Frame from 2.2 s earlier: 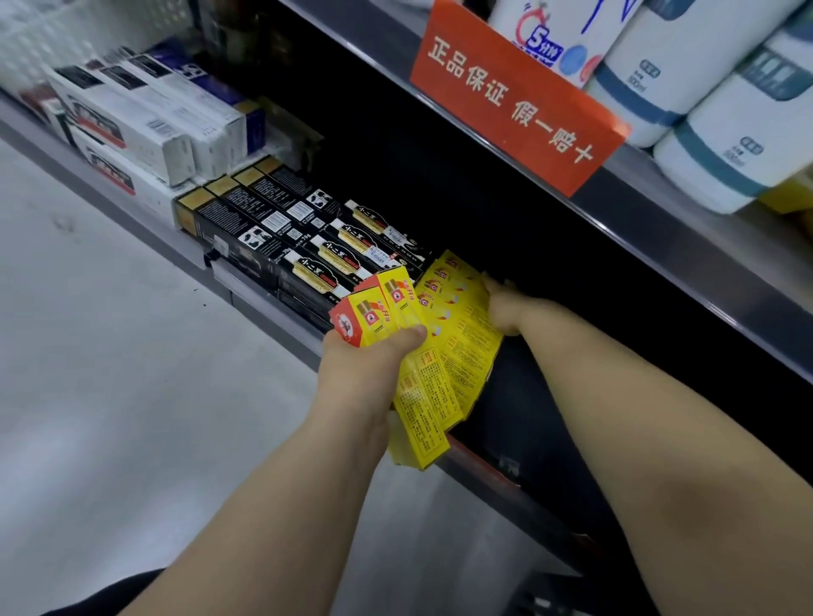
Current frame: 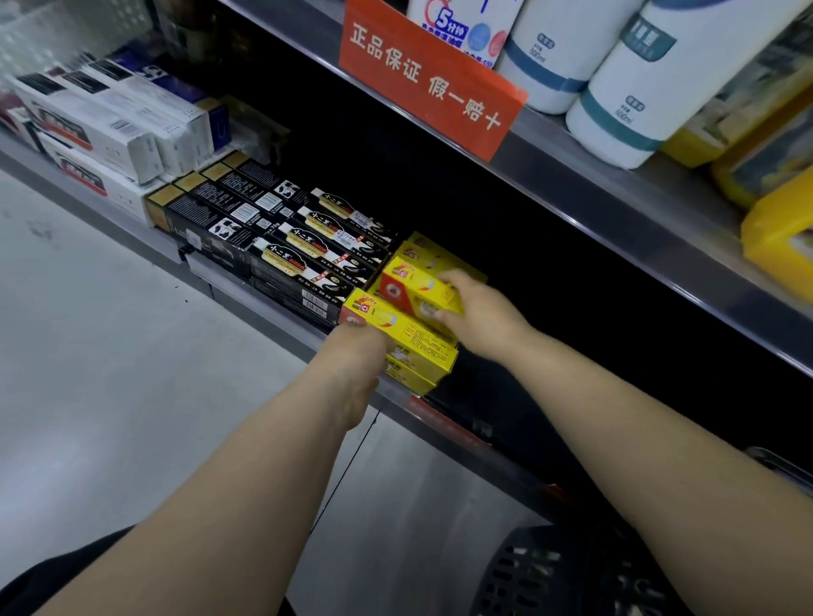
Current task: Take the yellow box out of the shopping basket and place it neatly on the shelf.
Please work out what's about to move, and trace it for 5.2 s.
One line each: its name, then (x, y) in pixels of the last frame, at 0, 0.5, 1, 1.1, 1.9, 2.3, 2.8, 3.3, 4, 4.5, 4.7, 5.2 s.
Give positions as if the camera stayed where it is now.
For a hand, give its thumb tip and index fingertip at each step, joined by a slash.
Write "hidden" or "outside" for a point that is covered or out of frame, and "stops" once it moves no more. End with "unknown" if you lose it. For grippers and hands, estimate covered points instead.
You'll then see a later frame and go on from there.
yellow box with red end: (422, 291) (406, 309) stops
right hand: (431, 308)/(436, 270) (409, 368)/(415, 290) (619, 410)/(608, 380) (704, 480)/(702, 452) outside outside outside outside outside outside outside outside

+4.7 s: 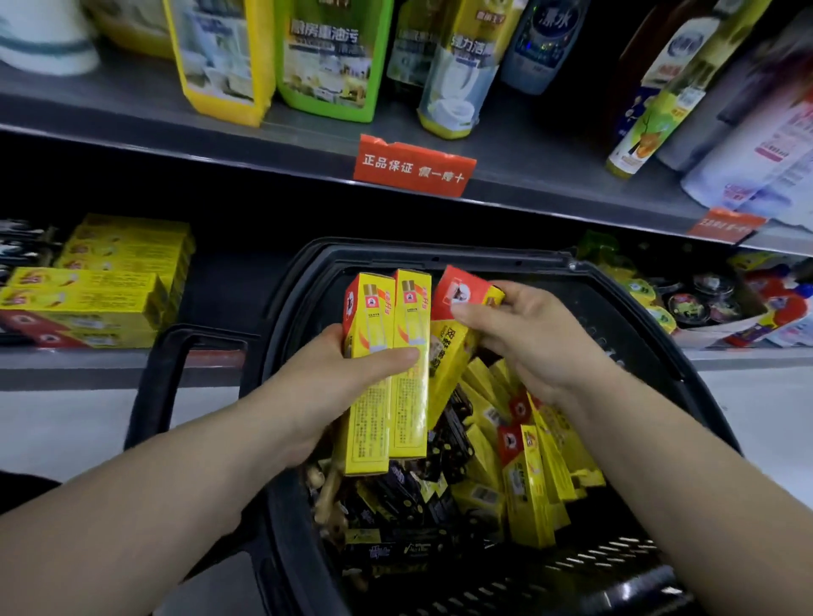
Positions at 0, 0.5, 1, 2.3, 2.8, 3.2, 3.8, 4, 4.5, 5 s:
yellow box with red end: (137, 225) (137, 225) (137, 225) (137, 225) (137, 225) (137, 225) (127, 207) (125, 225) (106, 227) (106, 227)
yellow box with red end: (367, 373) (281, 319) (190, 321) (134, 327) (149, 327) (157, 321) (125, 313) (120, 314) (109, 310) (109, 310)
yellow box with red end: (410, 363) (279, 288) (128, 282) (33, 273) (93, 232) (91, 244) (100, 244) stops
yellow box with red end: (453, 340) (320, 291) (176, 262) (91, 262) stops
left hand: (420, 358)/(395, 333) (291, 284)/(293, 268) (137, 251)/(167, 265) (29, 265)/(50, 271) (17, 276)/(50, 288) (28, 277)/(54, 304) (76, 279)/(53, 267) (98, 282)/(75, 272) (106, 261)/(105, 232) (298, 268)/(297, 262)
right hand: (445, 314)/(446, 302) (293, 297)/(293, 226) (173, 261)/(161, 282) (38, 299)/(33, 268) (120, 230)/(114, 210) (121, 247)/(107, 228) (114, 207)/(119, 187) (127, 230)/(131, 213) (126, 241)/(124, 229) (379, 301)/(367, 300)

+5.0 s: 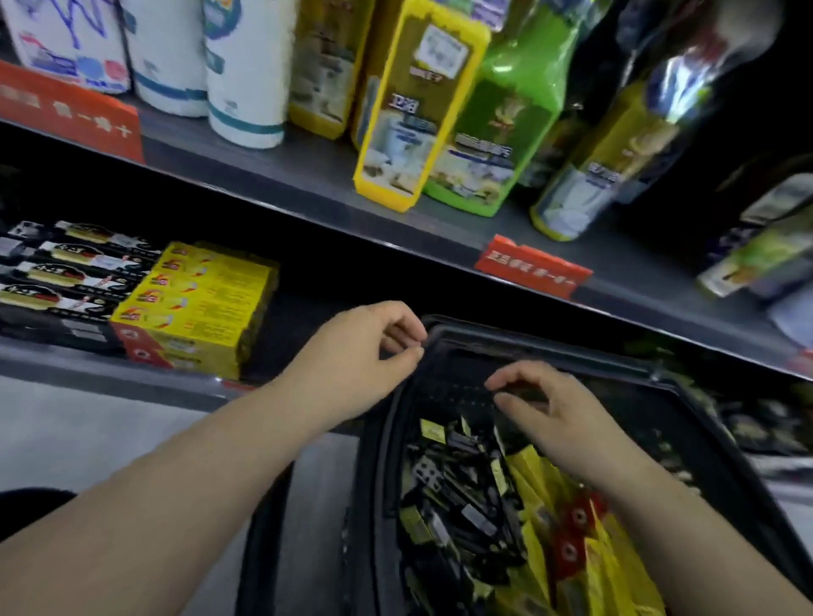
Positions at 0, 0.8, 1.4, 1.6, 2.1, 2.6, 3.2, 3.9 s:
yellow box with red end: hidden outside (537, 543) (541, 536) (542, 520) (514, 506) (437, 423) (109, 351)
yellow box with red end: hidden (634, 520) (633, 533) (628, 533) (520, 494) (509, 486) (452, 395) (171, 327)
yellow box with red end: hidden hidden (605, 572) (605, 572) (595, 560) (586, 548) (497, 378) (253, 263)
left hand: (422, 349)/(429, 347) (528, 509)/(538, 506) (542, 510)/(524, 482) (536, 501)/(524, 484) (566, 498)/(509, 461) (531, 481)/(500, 458) (463, 371)/(451, 358) (152, 304)/(154, 316)
right hand: (487, 393)/(479, 392) (566, 572)/(564, 525) (649, 540)/(662, 526) (639, 554)/(655, 534) (539, 522)/(544, 529) (576, 552)/(605, 530) (468, 418)/(462, 351) (267, 263)/(278, 252)

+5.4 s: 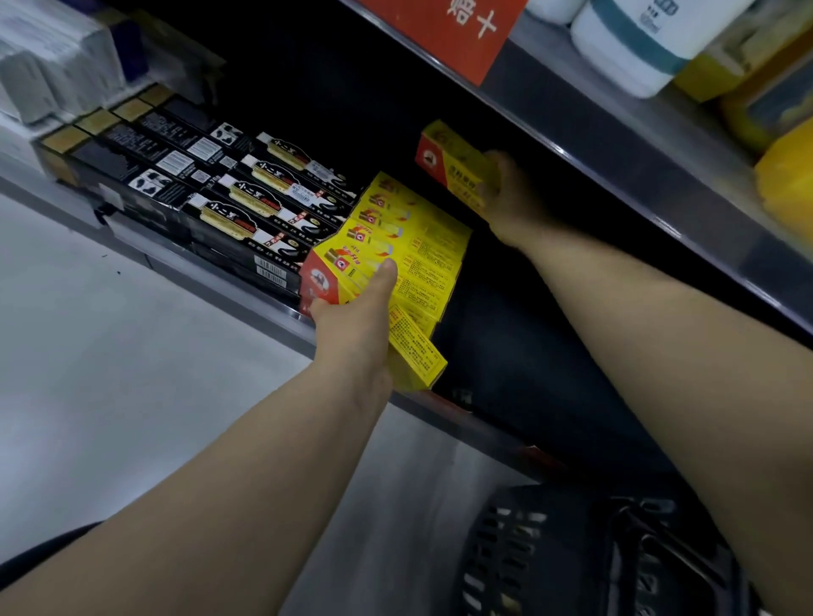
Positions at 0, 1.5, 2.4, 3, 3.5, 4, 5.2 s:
yellow box with red end: (377, 320) (372, 270) (327, 249) stops
yellow box with red end: (457, 169) (436, 198) (436, 198) hidden hidden hidden hidden
left hand: (393, 255)/(350, 281) (376, 324)/(364, 305) outside outside outside outside outside
right hand: (480, 183)/(486, 153) (386, 303)/(385, 243) outside outside outside outside outside

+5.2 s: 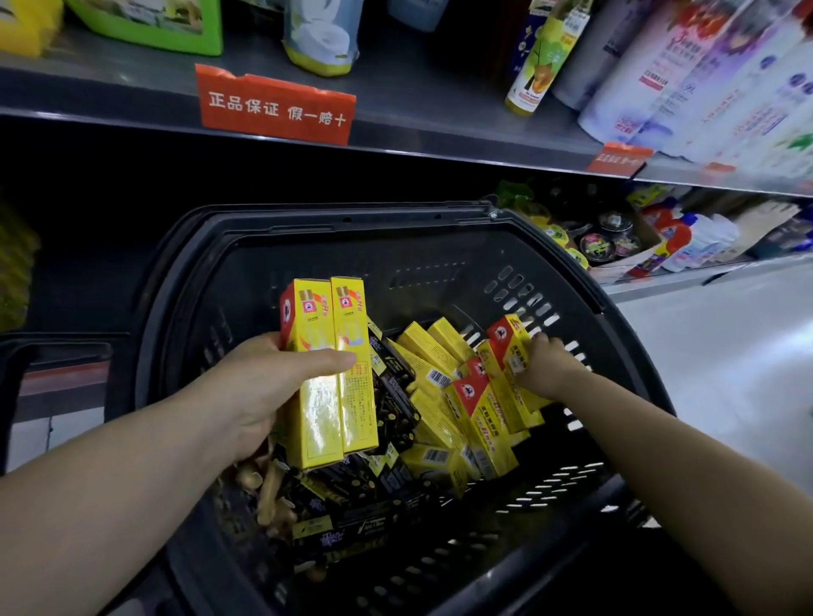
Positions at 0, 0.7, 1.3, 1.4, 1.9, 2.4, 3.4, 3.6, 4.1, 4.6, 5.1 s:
yellow box with red end: (311, 373) (274, 338) outside outside outside outside outside outside outside outside outside
yellow box with red end: (354, 365) (317, 310) outside outside outside outside outside outside outside stops
yellow box with red end: (520, 365) (351, 291) outside outside outside outside hidden hidden outside stops
left hand: (359, 367)/(343, 350) (316, 299)/(306, 292) outside outside outside outside outside outside outside outside outside
right hand: (515, 372)/(537, 341) (355, 314)/(337, 275) outside outside outside outside outside outside outside outside outside

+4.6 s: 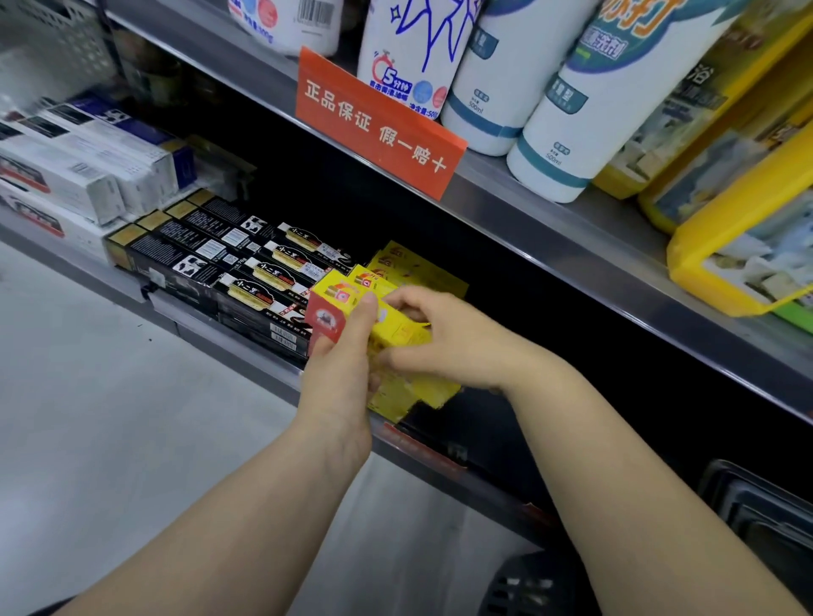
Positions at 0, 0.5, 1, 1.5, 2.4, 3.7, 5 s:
yellow box with red end: (381, 338) (407, 287) (421, 290) (421, 290) hidden hidden hidden
left hand: (370, 290)/(378, 308) (398, 344)/(391, 317) (490, 366)/(490, 328) outside outside outside outside
right hand: (370, 359)/(371, 310) (409, 287)/(412, 268) (509, 370)/(488, 351) outside outside outside outside

